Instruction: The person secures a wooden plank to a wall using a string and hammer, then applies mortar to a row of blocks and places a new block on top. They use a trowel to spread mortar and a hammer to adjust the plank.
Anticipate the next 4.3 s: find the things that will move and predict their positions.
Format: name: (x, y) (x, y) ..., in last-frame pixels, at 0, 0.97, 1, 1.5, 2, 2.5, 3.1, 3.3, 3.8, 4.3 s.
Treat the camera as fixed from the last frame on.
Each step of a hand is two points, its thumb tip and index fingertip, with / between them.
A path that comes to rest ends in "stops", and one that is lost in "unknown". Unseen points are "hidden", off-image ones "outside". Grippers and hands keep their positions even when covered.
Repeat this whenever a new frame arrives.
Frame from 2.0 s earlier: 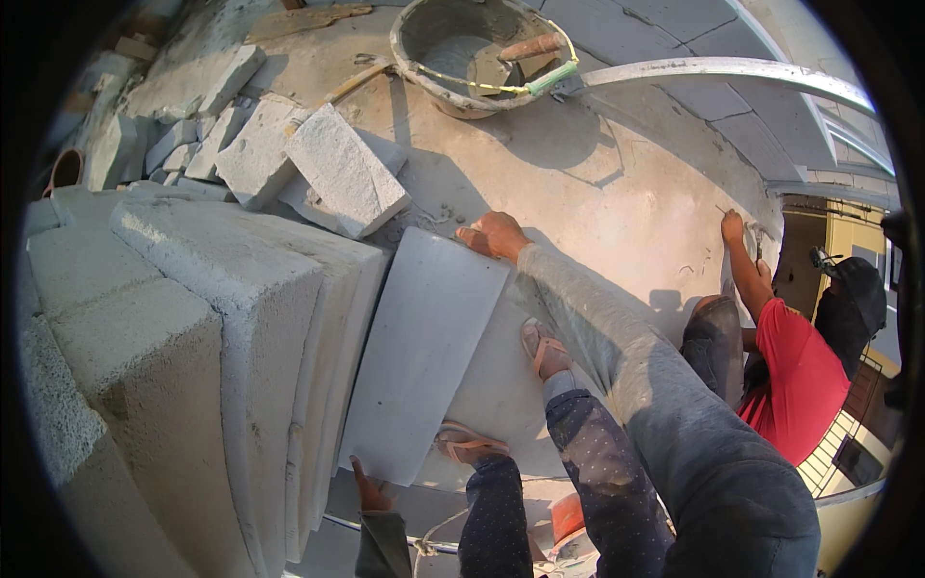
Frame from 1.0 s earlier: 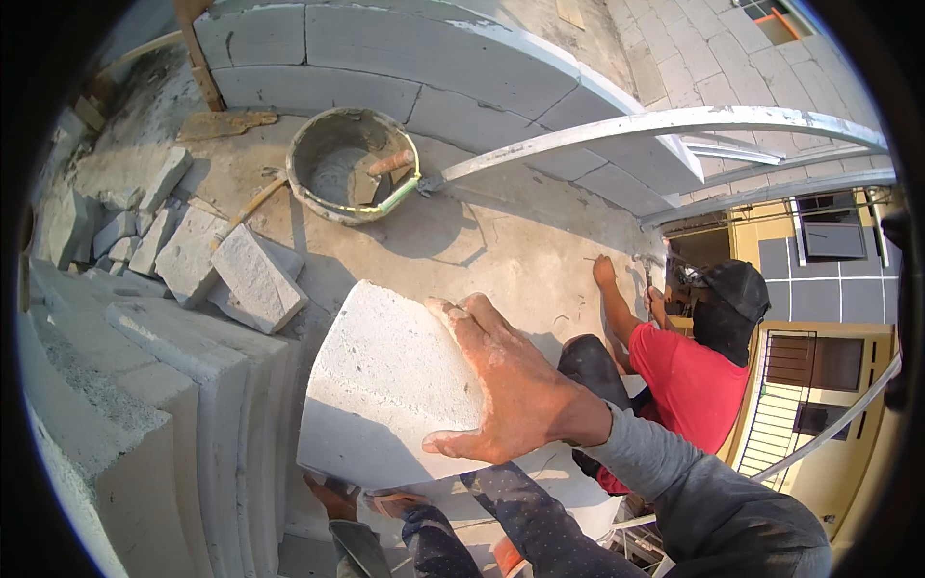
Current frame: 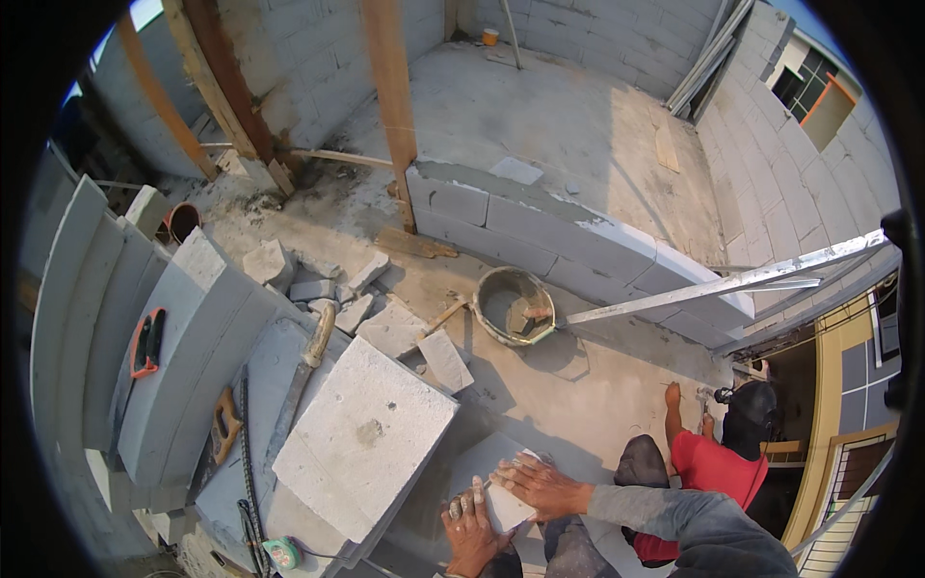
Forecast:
white aerated concrete block: (491, 488) (489, 451) (490, 447) (497, 438) (502, 497) (496, 518) (505, 525) (494, 522) (482, 516) (468, 510)
claw hammer with wooden handle: (445, 315) (449, 320) (445, 325) (450, 322) (580, 449) (591, 532) (589, 559) (559, 552) (549, 559) (554, 561)
left hand: (520, 530)/(478, 483) (525, 533)/(489, 502) (525, 532)/(489, 502) (522, 539)/(485, 508) (495, 530)/(483, 491) (449, 538)/(481, 497) (455, 536)/(500, 496) (442, 533)/(488, 491) (428, 525)/(473, 482) (412, 518)/(454, 474)
right hand: (529, 514)/(497, 481) (437, 329)/(446, 337) (431, 326)/(442, 336) (452, 335)/(443, 338) (571, 463)/(571, 454) (580, 542)/(580, 536) (571, 559)/(575, 554) (551, 551)/(560, 539) (539, 561)/(549, 548) (545, 556)/(550, 548)

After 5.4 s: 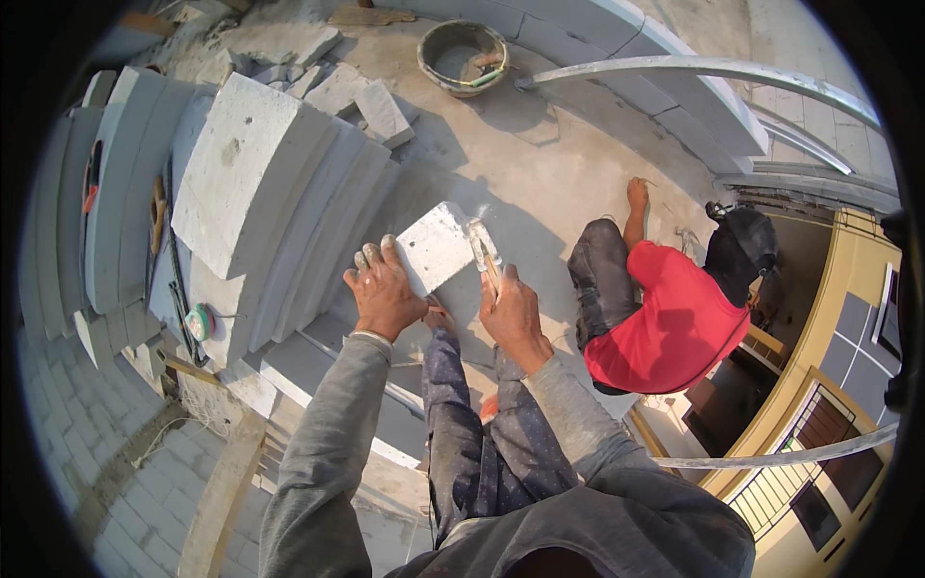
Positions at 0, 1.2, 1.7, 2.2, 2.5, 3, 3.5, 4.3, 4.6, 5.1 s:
claw hammer with wooden handle: (487, 260) (504, 232) (485, 250) (509, 236) (506, 221) (484, 242) (516, 243) (483, 238) (487, 236) (478, 251)
right hand: (486, 281)/(501, 285) (490, 254)/(506, 262) (482, 267)/(495, 268) (494, 254)/(507, 266) (495, 246)/(507, 258) (482, 264)/(496, 272) (497, 261)/(510, 267) (477, 268)/(495, 276) (477, 262)/(493, 270) (482, 259)/(499, 266)

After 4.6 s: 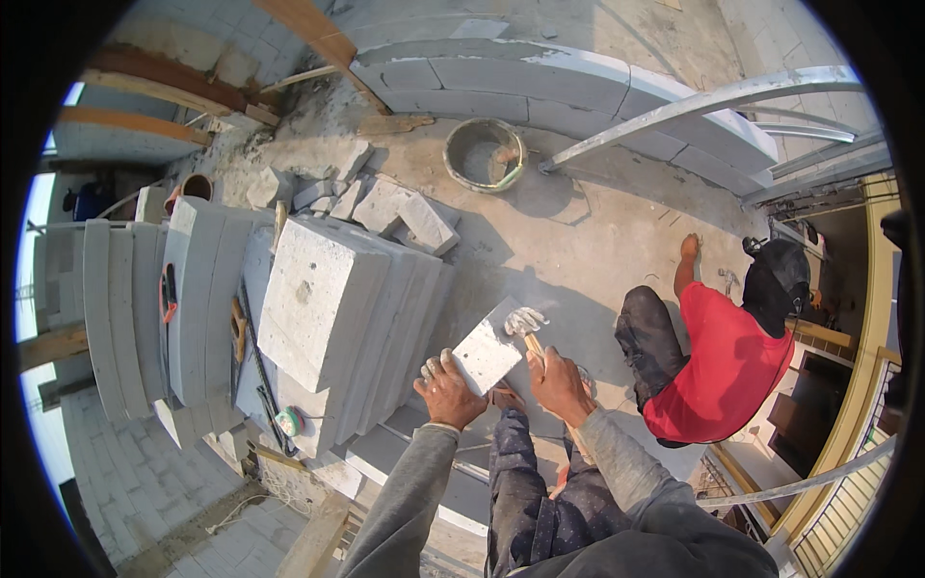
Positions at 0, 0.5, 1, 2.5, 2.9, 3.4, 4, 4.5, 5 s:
white aerated concrete block: (486, 351) (489, 349) (489, 351) (486, 348) (485, 350) (489, 350) (469, 346) (485, 329) (486, 346)
claw hammer with wooden handle: (530, 338) (524, 352) (546, 341) (526, 345) (530, 336) (529, 338) (556, 284) (531, 224) (529, 221)
left hand: (481, 391)/(444, 351) (487, 392)/(444, 352) (489, 391)/(444, 351) (474, 397)/(441, 351) (476, 395)/(441, 350) (482, 391)/(446, 349) (510, 367)/(520, 338) (507, 405)/(511, 365) (537, 421)/(529, 387)
right hand: (524, 363)/(540, 366) (529, 359)/(544, 361) (535, 357)/(549, 359) (522, 362)/(539, 365) (530, 360)/(544, 364) (528, 362)/(545, 368) (554, 305)/(569, 298) (549, 247)/(547, 235) (509, 169)/(510, 179)

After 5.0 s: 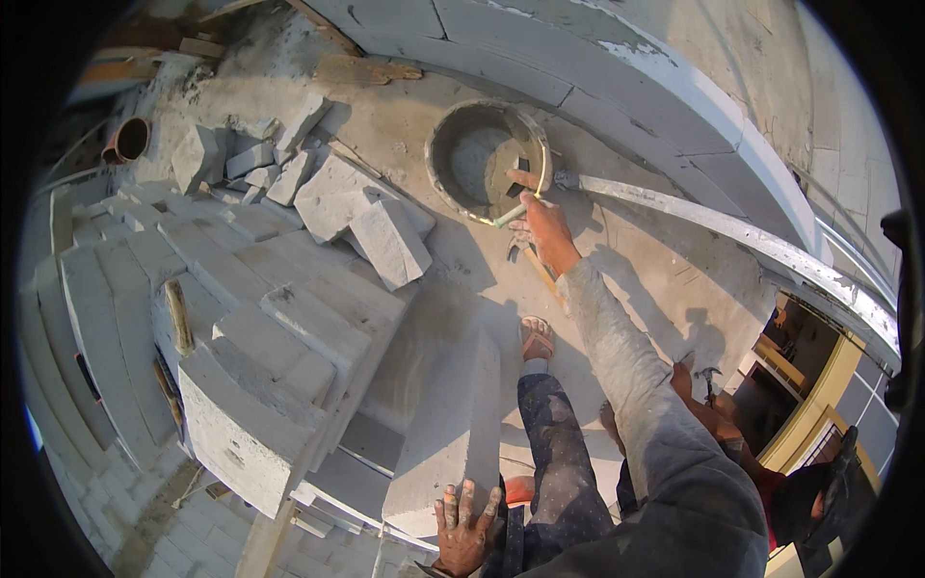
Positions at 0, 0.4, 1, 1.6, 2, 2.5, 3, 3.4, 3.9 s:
white aerated concrete block: (451, 436) (450, 436) (448, 441) (439, 391) (451, 354) (452, 351) (449, 380) (424, 421) (417, 442)
mortar trowel: (515, 176) (512, 174) (516, 195) (580, 230) (508, 371) (504, 427) (498, 434) (497, 433) (452, 447)
bucket handle with green grip: (509, 215) (465, 113) stops
left hand: (496, 530)/(493, 502) (468, 533)/(426, 501) (450, 519)/(382, 496) (436, 442)/(353, 391) (438, 400)/(364, 330) (436, 393)/(369, 327) (433, 428)/(376, 357) (427, 457)/(387, 385) (423, 472)/(395, 405)
right hand: (522, 198)/(517, 204) (507, 194)/(510, 175) (530, 203)/(533, 197) (611, 335)/(612, 301) (529, 457)/(531, 447) (529, 484)/(526, 477) (534, 512)/(539, 491) (575, 494)/(577, 467) (543, 485)/(531, 467)

